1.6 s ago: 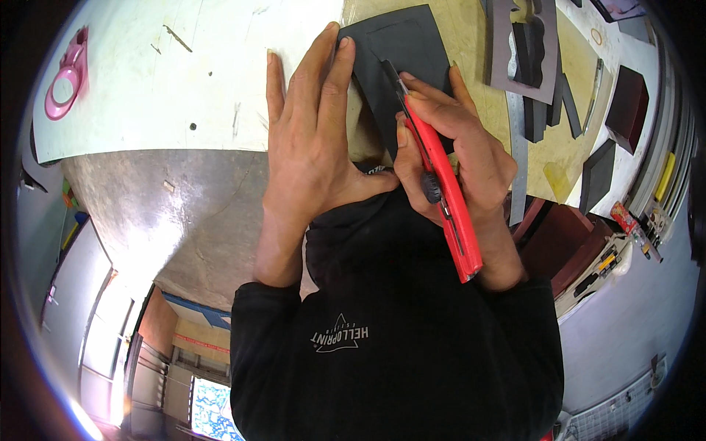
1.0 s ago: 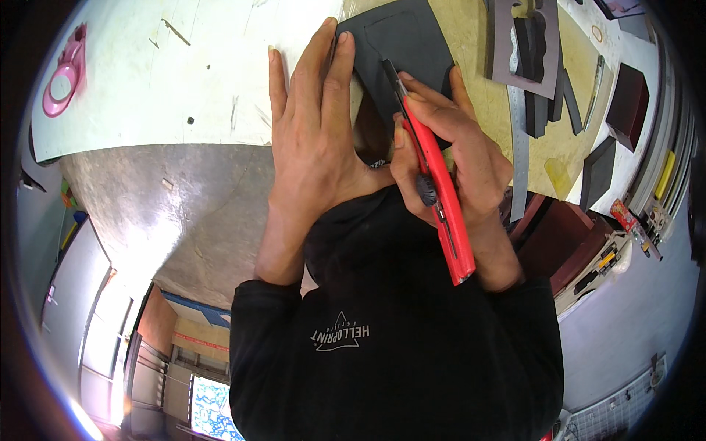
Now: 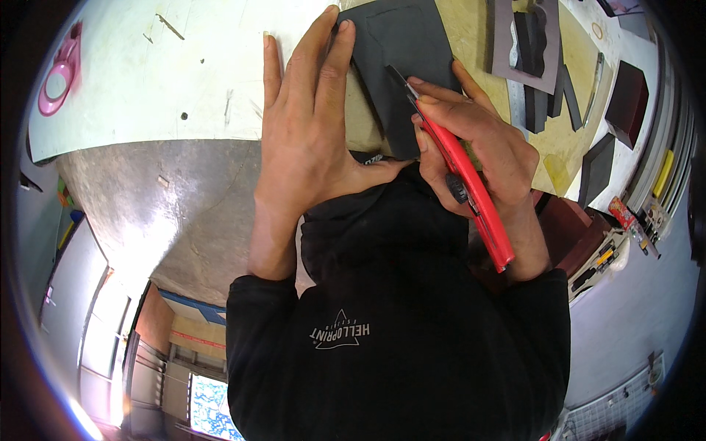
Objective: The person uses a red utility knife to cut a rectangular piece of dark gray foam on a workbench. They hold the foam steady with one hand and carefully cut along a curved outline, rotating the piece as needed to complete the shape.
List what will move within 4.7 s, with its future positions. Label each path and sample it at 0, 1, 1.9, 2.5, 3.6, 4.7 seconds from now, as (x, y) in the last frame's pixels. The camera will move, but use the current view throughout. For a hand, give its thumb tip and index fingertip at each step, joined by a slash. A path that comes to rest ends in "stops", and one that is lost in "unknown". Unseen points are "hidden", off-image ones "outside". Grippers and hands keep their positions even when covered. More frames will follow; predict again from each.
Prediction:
red utility knife: (459, 168) (454, 185) (448, 196) (452, 202) (484, 195) (587, 147)
dark gray rectangular foam piece: (404, 66) (404, 70) (402, 72) (405, 78) (416, 92) (416, 92)
left hand: (392, 149)/(362, 19) (379, 137)/(350, 25) (381, 149)/(358, 25) (377, 151)/(376, 22) (351, 148)/(404, 32) (359, 150)/(399, 32)
right hand: (421, 146)/(418, 104) (417, 151)/(421, 126) (412, 170)/(420, 135) (418, 188)/(414, 143) (451, 179)/(439, 150) (550, 158)/(562, 117)

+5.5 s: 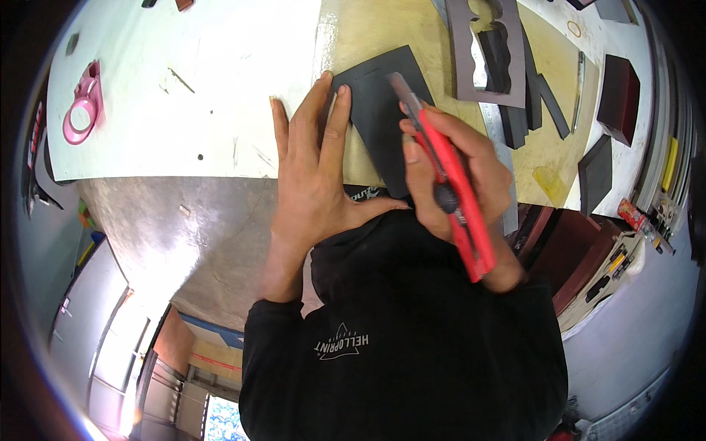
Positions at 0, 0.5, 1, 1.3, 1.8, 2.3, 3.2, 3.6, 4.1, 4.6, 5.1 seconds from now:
red utility knife: (449, 173) (493, 142) (487, 145) (503, 144) (507, 163) (512, 160) (445, 190) (468, 191) (475, 200) (470, 180) (479, 170)
dark gray rectangular foam piece: (393, 116) (397, 130) (395, 129) (394, 123) (406, 138) (391, 107) (391, 102) (389, 102) (391, 94) (395, 96) (371, 99)
brown template frame with wavy cutout: (487, 46) (487, 46) (487, 46) (487, 46) (485, 27) (486, 26) outside stops
left hand: (396, 198)/(350, 85) (383, 198)/(370, 91) (385, 200)/(370, 91) (393, 194)/(361, 90) (397, 216)/(356, 188) (396, 200)/(353, 158) (386, 179)/(349, 76) (382, 179)/(349, 73) (379, 169)/(347, 63) (383, 159)/(336, 83) (385, 171)/(344, 118)
right hand: (412, 144)/(430, 110) (454, 125)/(453, 94) (446, 119)/(446, 94) (463, 126)/(472, 94) (481, 147)/(509, 116) (476, 135)/(504, 106) (412, 168)/(448, 139) (437, 172)/(468, 143) (446, 181)/(478, 156) (444, 163)/(469, 134) (453, 146)/(482, 120)

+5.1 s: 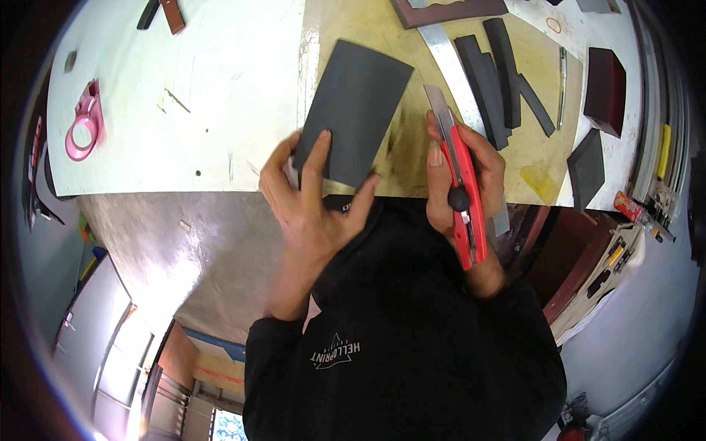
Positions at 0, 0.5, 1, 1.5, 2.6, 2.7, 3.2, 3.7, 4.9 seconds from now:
red utility knife: (460, 174) (446, 143) (451, 141) (449, 142) (447, 145) (447, 144) (446, 142) (445, 146) (436, 163)
dark gray rectangular foam piece: (353, 112) (360, 122) (362, 122) (364, 122) (365, 124) (365, 126) (365, 124) hidden (364, 121)
left hand: (371, 181)/(327, 133) (384, 193)/(341, 104) unknown
right hand: (433, 152)/(460, 125) (409, 121)/(422, 86) (410, 115)/(416, 81) (408, 116)/(408, 82) (405, 128)/(395, 70) (408, 127)/(396, 72) (409, 128)/(397, 75) (405, 109)/(394, 77) (398, 122)/(400, 85)

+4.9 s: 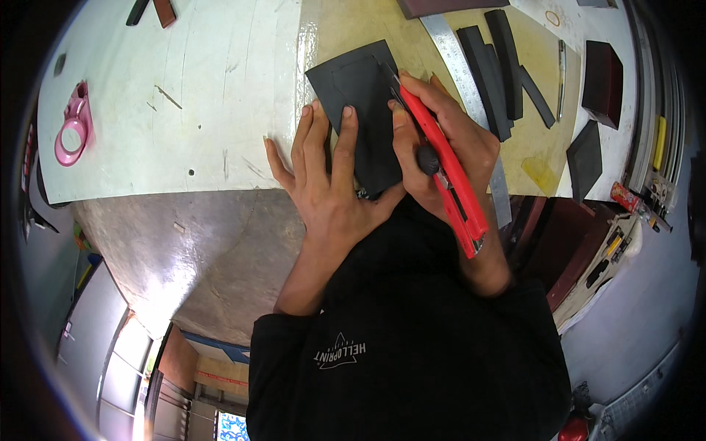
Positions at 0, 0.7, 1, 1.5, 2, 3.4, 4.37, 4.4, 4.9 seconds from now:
red utility knife: (442, 155) (441, 157) (449, 158) (459, 160) (467, 161) (460, 183) (464, 192) (464, 192) (469, 195)
right hand: (402, 114)/(405, 76) (404, 120)/(407, 83) (407, 124)/(407, 86) (417, 124)/(409, 90) (424, 128)/(414, 95) (419, 146)/(421, 112) (427, 160)/(422, 126) (428, 160)/(422, 127) (433, 165)/(426, 133)

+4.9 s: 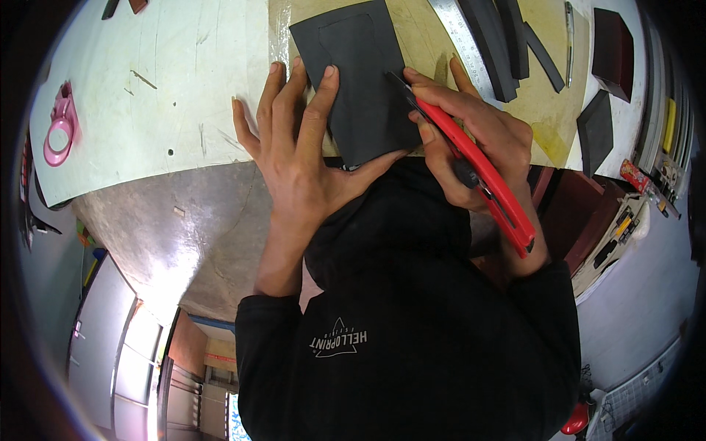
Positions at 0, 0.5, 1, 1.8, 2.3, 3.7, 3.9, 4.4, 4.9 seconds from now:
red utility knife: (470, 158) (468, 165) (464, 173) (450, 183) (472, 173) (480, 163) (480, 166) (479, 171) (479, 179)
dark gray rectangular foam piece: (356, 79) (356, 80) (354, 83) (349, 86) (356, 90) (379, 105) stops
left hand: (387, 151)/(337, 70) (387, 148)/(335, 70) (378, 141)/(334, 76) (409, 134)/(328, 91) (398, 171)/(340, 75) (366, 152)/(360, 61) (368, 152)/(360, 62) (376, 152)/(357, 66) (383, 146)/(354, 72)
right hand: (428, 124)/(416, 87) (423, 131)/(417, 92) (423, 136)/(420, 99) (416, 149)/(420, 110) (430, 135)/(418, 104) (437, 132)/(421, 100) (436, 133)/(425, 100) (435, 140)/(428, 102) (433, 142)/(429, 106)

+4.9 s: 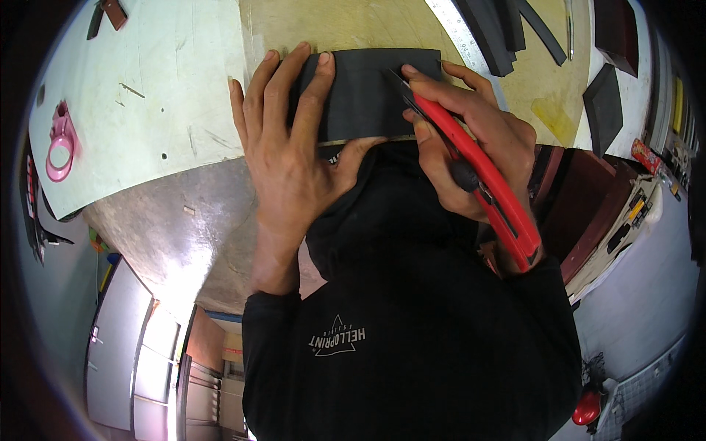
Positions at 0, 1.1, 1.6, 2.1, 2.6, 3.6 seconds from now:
red utility knife: (475, 163) (500, 159) (468, 161) (479, 167) (470, 126) (376, 149)
dark gray rectangular foam piece: (364, 95) (365, 91) (368, 92) (361, 94) (369, 87) (362, 67)
left hand: (375, 133)/(335, 58) (382, 128)/(329, 64) (382, 132)/(327, 62) (337, 147)/(282, 69) (336, 130)/(299, 58) (309, 98)/(289, 65)
right hand: (424, 125)/(414, 86) (437, 125)/(441, 77) (420, 127)/(423, 89) (444, 142)/(458, 103) (425, 105)/(434, 57) (336, 120)/(326, 82)

